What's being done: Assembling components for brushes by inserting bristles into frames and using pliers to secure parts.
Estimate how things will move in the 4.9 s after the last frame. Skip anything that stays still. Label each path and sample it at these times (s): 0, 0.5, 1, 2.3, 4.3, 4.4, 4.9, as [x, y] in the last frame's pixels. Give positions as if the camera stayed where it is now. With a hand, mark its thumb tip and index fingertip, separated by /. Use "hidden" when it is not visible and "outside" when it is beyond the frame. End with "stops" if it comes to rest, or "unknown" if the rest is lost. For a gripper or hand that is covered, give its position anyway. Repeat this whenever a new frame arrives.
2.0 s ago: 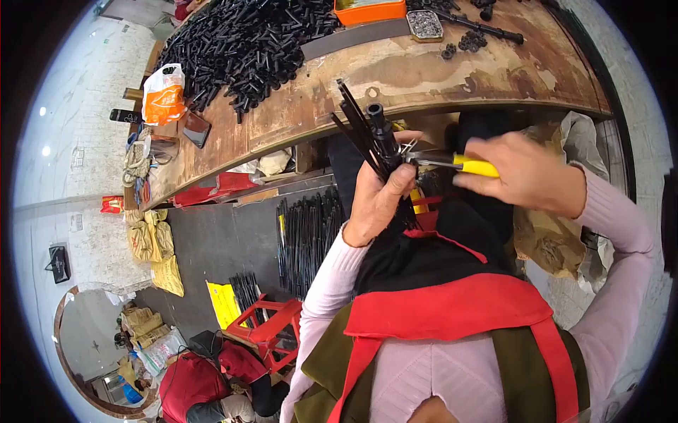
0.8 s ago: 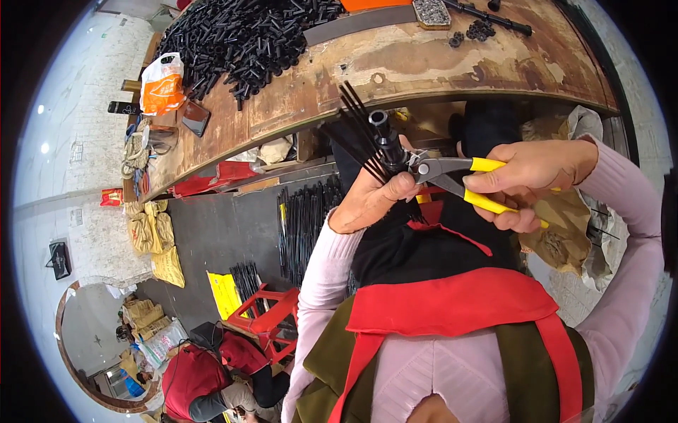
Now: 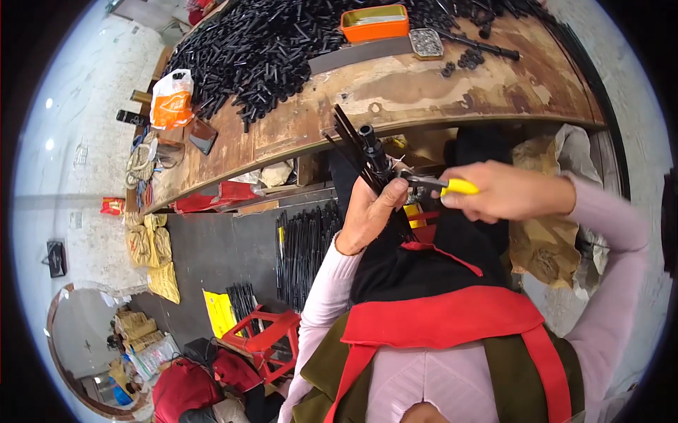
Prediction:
yellow-handled pliers: [441, 184] [453, 175] [456, 171] [459, 187] [441, 205] [441, 204] [441, 189]
bundle of black metal ribs on a plastic tube: [382, 178] [382, 181] [386, 180] [400, 182] [384, 186] [385, 184] [386, 173]
left hand: [404, 181]/[405, 172] [405, 185]/[400, 186] [412, 180]/[405, 184] [427, 184]/[432, 152] [355, 166]/[410, 178] [356, 164]/[412, 177] [360, 144]/[419, 165]
right hand: [447, 201]/[448, 198] [471, 185]/[440, 151] [479, 177]/[445, 139] [464, 214]/[460, 178] [444, 207]/[450, 233] [443, 207]/[447, 232] [434, 198]/[449, 217]

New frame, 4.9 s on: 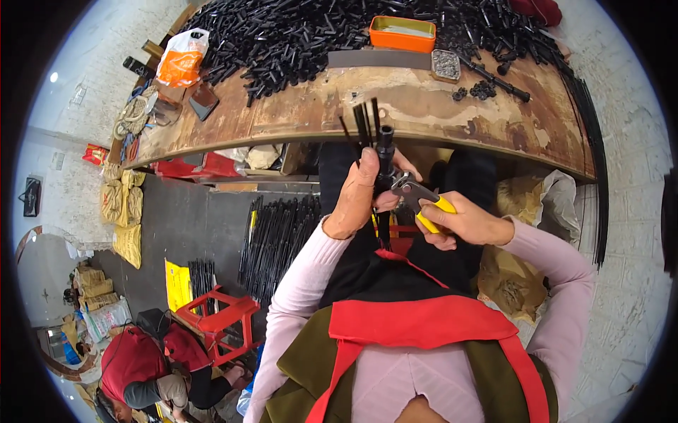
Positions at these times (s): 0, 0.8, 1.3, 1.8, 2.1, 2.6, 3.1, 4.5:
yellow-handled pliers: [428, 206] [442, 76] [465, 60] [451, 161] [451, 180] [452, 176] [427, 178] [445, 206]
bundle of black metal ribs on a plastic tube: [381, 180] [376, 142] [363, 183] [366, 189] [387, 194] [388, 187] [363, 181] [376, 187]
left hand: [364, 146]/[413, 179] [374, 126]/[406, 137] [356, 166]/[391, 172] [357, 173]/[396, 168] [381, 181]/[414, 169] [385, 173]/[419, 166] [350, 164]/[399, 152] [363, 174]/[403, 190]
right hand: [420, 213]/[430, 233] [458, 76]/[453, 68] [446, 58]/[441, 65] [409, 187]/[409, 178] [421, 194]/[421, 185] [420, 188]/[420, 179] [424, 197]/[424, 191] [445, 222]/[432, 201]

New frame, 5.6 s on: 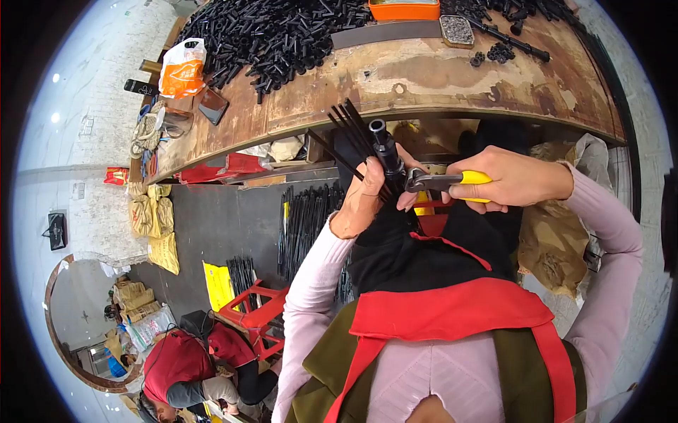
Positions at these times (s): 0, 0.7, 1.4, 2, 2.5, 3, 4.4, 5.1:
yellow-handled pliers: [458, 183] [447, 169] [549, 89] [558, 102] stops
bundle of black metal ribs on a plastic tube: [389, 172] [385, 164] [402, 149] [512, 184] [434, 187] [464, 188] [449, 187] [445, 164]
left hand: [367, 159]/[419, 172] [366, 149]/[410, 162] [388, 125]/[430, 133] [358, 151]/[386, 144] [420, 163]/[429, 156] [456, 179]/[461, 167] [456, 173]/[448, 167] [458, 160]/[454, 149]
right hand: [456, 194]/[459, 203] [456, 180]/[457, 176] [537, 104]/[545, 93] [564, 224]/[576, 182] [433, 197]/[437, 173] [468, 186]/[471, 163] [460, 190]/[474, 176] [490, 63]/[491, 56]

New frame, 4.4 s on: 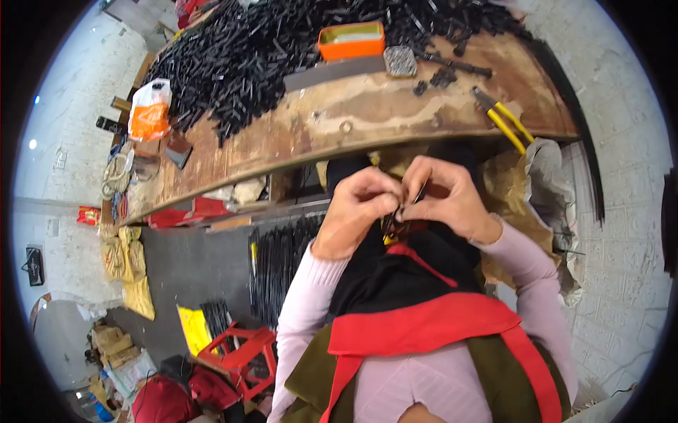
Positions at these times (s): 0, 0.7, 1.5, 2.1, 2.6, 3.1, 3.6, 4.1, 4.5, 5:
bundle of black metal ribs on a plastic tube: [394, 216] [391, 195] [395, 198] [390, 219] [392, 217] [392, 217] [392, 218] [389, 205] [316, 197] [311, 194]
small black plastic notched cap: hidden hidden [407, 143] [418, 158] [419, 161] [408, 164] [421, 166] [395, 160] [264, 166] [263, 152]
left hand: [398, 202]/[392, 197] [403, 189]/[398, 179] [412, 185]/[417, 154] [412, 195]/[418, 166] [412, 188]/[415, 168] [410, 187]/[410, 172] [405, 181]/[412, 171] [401, 188]/[383, 169] [283, 180]/[253, 157] [269, 164]/[265, 140]
right hand: [405, 217]/[417, 203] [431, 91]/[431, 83] [420, 148]/[412, 137] [429, 154]/[422, 149] [432, 160]/[424, 152] [426, 168]/[422, 157] [431, 183]/[433, 168] [407, 178]/[402, 160] [321, 193]/[316, 189] [307, 190]/[310, 188]

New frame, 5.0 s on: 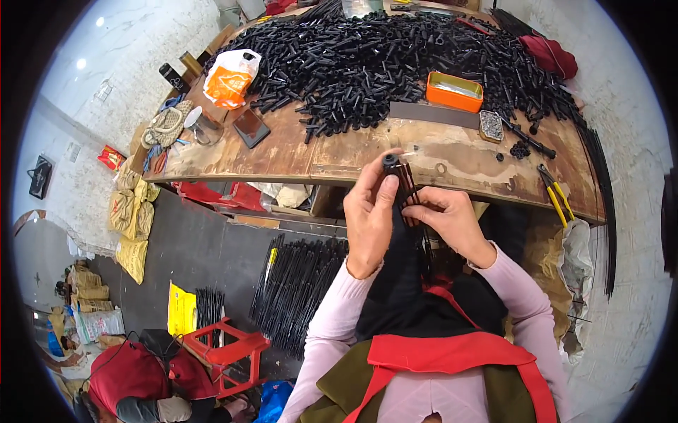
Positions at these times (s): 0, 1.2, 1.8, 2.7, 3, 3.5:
yellow-handled pliers: [554, 192] [554, 192] [515, 216] [497, 233] [503, 237] [514, 246]
bundle of black metal ribs on a plastic tube: [417, 217] [455, 235] [451, 257] [451, 258] [458, 263] [463, 262]
small black plastic notched cap: [391, 162] [433, 184] [453, 227] [450, 225] [458, 232] [465, 236]
left hand: [397, 176]/[394, 152] [447, 194]/[449, 170] [465, 235]/[461, 233] [466, 231]/[470, 210] [475, 240]/[478, 216] [482, 255]/[487, 227]
right hand: [409, 211]/[409, 211] [519, 212]/[525, 201] [501, 230]/[505, 216] [500, 239]/[490, 207] [502, 237]/[499, 211] [509, 268]/[517, 237]

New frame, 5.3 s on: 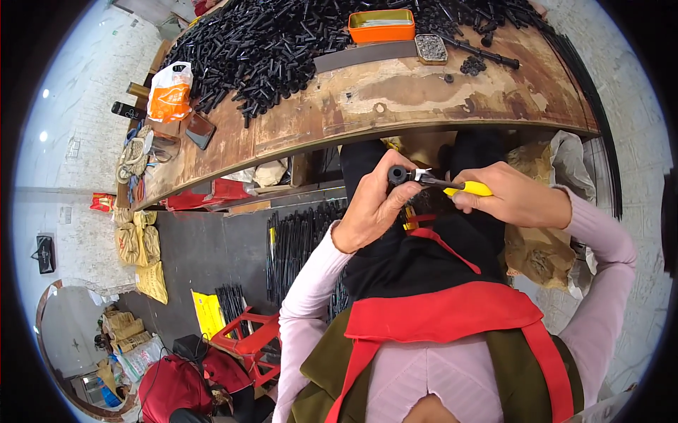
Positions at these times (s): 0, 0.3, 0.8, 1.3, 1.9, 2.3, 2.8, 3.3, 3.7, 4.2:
yellow-handled pliers: [449, 186] [447, 198] [472, 77] [421, 52] [435, 21] [424, 41] [421, 157] [430, 158] [410, 128] [455, 182]
bundle of black metal ribs on a plastic tube: [404, 206] [404, 207] [404, 185] [410, 185] [383, 210] [369, 220] [381, 202] [387, 197] [383, 197] [397, 197]
small black plastic notched cap: [397, 173] [392, 182] [388, 160] [403, 165] [381, 176] [358, 176] [380, 162] [387, 160] [378, 157] [397, 154]
left hand: [417, 184]/[409, 176] [406, 191]/[405, 181] [405, 162]/[410, 147] [422, 169]/[424, 156] [384, 182]/[399, 149] [350, 182]/[374, 148] [356, 163]/[396, 149] [367, 160]/[400, 145] [351, 154]/[388, 131] [376, 148]/[411, 159]
right hand: [456, 201]/[460, 196] [441, 211]/[452, 216] [472, 87]/[472, 78] [437, 55]/[431, 50] [432, 37]/[439, 40] [415, 65]/[418, 62] [406, 171]/[400, 156] [411, 171]/[406, 151] [414, 165]/[418, 158] [455, 191]/[443, 179]

